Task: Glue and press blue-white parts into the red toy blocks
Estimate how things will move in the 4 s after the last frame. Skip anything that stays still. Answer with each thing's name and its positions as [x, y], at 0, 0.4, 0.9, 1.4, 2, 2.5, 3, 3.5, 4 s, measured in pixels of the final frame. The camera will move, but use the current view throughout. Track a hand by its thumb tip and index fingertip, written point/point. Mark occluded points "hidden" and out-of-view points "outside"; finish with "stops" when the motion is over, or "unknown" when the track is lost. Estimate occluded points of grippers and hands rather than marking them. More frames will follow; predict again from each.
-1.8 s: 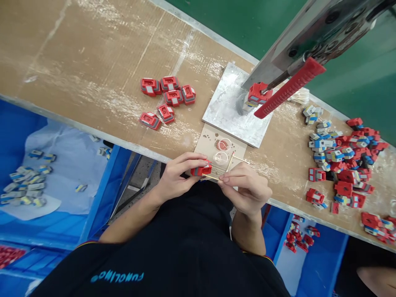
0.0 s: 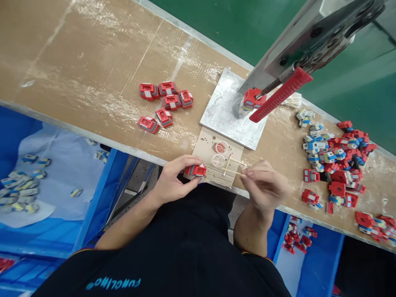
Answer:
red toy block: [196, 171] [187, 165] [194, 171] [218, 179] [222, 171] [219, 172] [225, 185] [225, 172] [222, 166]
blue-white toy part: hidden hidden hidden [274, 182] [234, 184] [227, 179] [227, 201] [213, 176] [226, 153]
thin glue swab stick: [233, 172] [220, 165] hidden hidden hidden hidden hidden hidden hidden
left hand: [197, 174]/[203, 165] [192, 169]/[189, 158] [197, 174]/[195, 164] [222, 186]/[222, 173] [220, 178]/[228, 171] [218, 186]/[230, 167] [224, 205]/[226, 166] [214, 183]/[212, 159] [223, 178]/[222, 142]
right hand: [235, 170]/[238, 176] [267, 172]/[270, 164] [306, 150]/[309, 142] [277, 184]/[276, 172] [238, 188]/[235, 178] [230, 184]/[227, 178] [225, 210]/[238, 178] [216, 195]/[225, 170] [227, 168]/[225, 145]

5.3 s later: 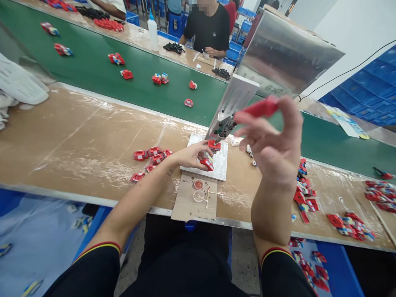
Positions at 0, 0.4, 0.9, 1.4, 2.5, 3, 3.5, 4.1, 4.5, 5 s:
red toy block: [207, 165] [206, 167] [217, 183] [187, 161] [184, 165] [178, 164] [139, 170] [205, 157] [211, 157] [211, 146]
red toy block: [188, 102] [188, 102] [188, 102] [188, 102] [188, 102] [171, 150] [161, 178] [164, 175] stops
blue-white toy part: [209, 159] [209, 161] [221, 174] [187, 155] [185, 157] [177, 156] [138, 161] hidden hidden hidden
assembled red and blue-white toy: [214, 145] [214, 145] [238, 163] [244, 125] hidden [258, 136] stops
red press lever handle: [257, 111] [258, 80] stops
left hand: [208, 170]/[212, 159] [207, 172]/[211, 161] [217, 190]/[222, 171] [191, 163]/[185, 152] [190, 167]/[187, 156] [183, 168]/[177, 153] [148, 169]/[139, 154] [211, 153]/[202, 161] [210, 164]/[212, 149] [212, 151]/[213, 142]
right hand: [253, 145]/[240, 111] [254, 127]/[258, 109] [243, 164]/[233, 159] [241, 127]/[242, 125] unknown

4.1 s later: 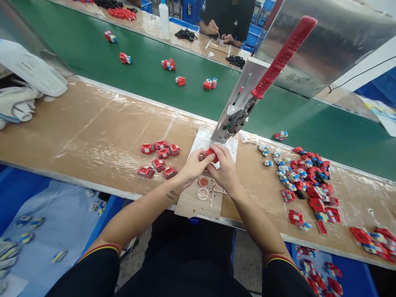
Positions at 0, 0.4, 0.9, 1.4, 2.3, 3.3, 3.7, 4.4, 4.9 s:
red toy block: [211, 154] [218, 154] [219, 142] stops
red press lever handle: [283, 58] [283, 58] [283, 58] [283, 58] [276, 62] [229, 149] [228, 148] [236, 155] [236, 155]
left hand: [218, 151]/[208, 159] [217, 162]/[220, 146] [219, 148]/[221, 138] stops
right hand: [205, 161]/[206, 146] [212, 161]/[222, 149] [218, 148]/[225, 139] [220, 150]/[225, 141] [258, 74]/[275, 41] [217, 159]/[228, 155] [225, 168]/[234, 159] [228, 161]/[228, 152] [227, 163]/[227, 151]

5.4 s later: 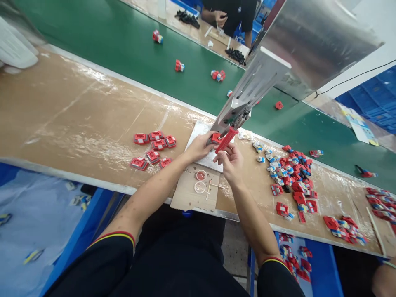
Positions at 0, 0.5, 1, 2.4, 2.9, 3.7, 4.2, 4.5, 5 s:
red toy block: [165, 163] [168, 164] [171, 165] [175, 183] [184, 195] [187, 197] [185, 199] [183, 198] [182, 192]
thin glue swab stick: hidden hidden hidden [202, 187] [207, 195] [194, 198] [196, 196] [197, 195] [206, 186]
left hand: [214, 144]/[219, 134] [192, 152]/[198, 133] [168, 171]/[172, 167] [175, 190]/[175, 175] [186, 203]/[184, 190] [188, 207]/[186, 192] [187, 207]/[186, 194] [185, 204]/[184, 192] [183, 199]/[182, 189]
right hand: [218, 149]/[221, 144] [246, 182]/[245, 177] [205, 195]/[204, 189] [202, 185]/[197, 189] [213, 196]/[213, 198] [199, 197]/[198, 200] [203, 194]/[201, 200] [207, 194]/[205, 199] [209, 186]/[206, 190]

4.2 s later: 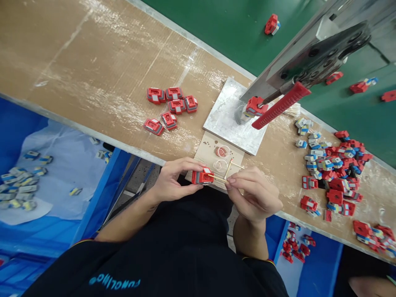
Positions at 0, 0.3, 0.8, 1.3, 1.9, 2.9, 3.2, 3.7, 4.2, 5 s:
red toy block: [203, 177] [201, 176] [200, 169] [202, 172] [203, 172] [196, 168] [190, 163] [193, 163] [224, 185] [217, 189]
blue-white toy part: [301, 144] [301, 144] [301, 144] [301, 144] [301, 144] [301, 144] [301, 144] [302, 143] [266, 196] [222, 200]
thin glue swab stick: [220, 178] [221, 177] [231, 167] [221, 176] [221, 179] [226, 167] [225, 168] hidden hidden hidden
left hand: [204, 185]/[205, 172] [201, 182]/[203, 170] [199, 176]/[200, 165] [203, 178]/[205, 169] [201, 179]/[205, 170] [197, 175]/[196, 164] [191, 172]/[186, 159] [190, 167]/[190, 149] [219, 183]/[224, 172] [222, 185]/[227, 178]
right hand: [227, 178]/[226, 185] [232, 177]/[232, 185] [234, 168]/[230, 172] [229, 176]/[225, 183] [228, 182]/[224, 186] [229, 170]/[228, 172] [236, 175]/[237, 165] [299, 148]/[300, 140] [263, 206]/[266, 188] [229, 204]/[218, 203]

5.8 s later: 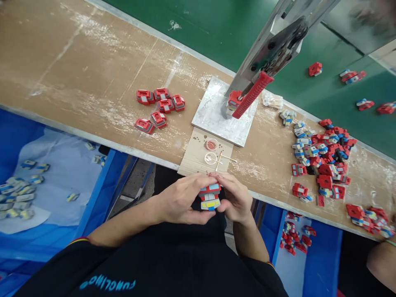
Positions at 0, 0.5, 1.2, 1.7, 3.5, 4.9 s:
red toy block: [236, 98] [236, 98] [236, 98] [236, 98] [291, 79] hidden
red toy block: [210, 191] [207, 185] [168, 146] [175, 148] [163, 141] [235, 102]
blue-white toy part: [210, 203] [210, 200] [162, 155] [170, 156] [164, 151] hidden
red press lever handle: [252, 95] [252, 95] [252, 95] hidden outside [290, 84]
left hand: [212, 211]/[224, 184] [212, 211]/[220, 178] [164, 156]/[168, 136] [174, 159]/[175, 138] [166, 152]/[157, 136] [233, 110]/[231, 96]
right hand: [217, 213]/[217, 176] [215, 207]/[214, 170] [231, 139]/[224, 126] unknown

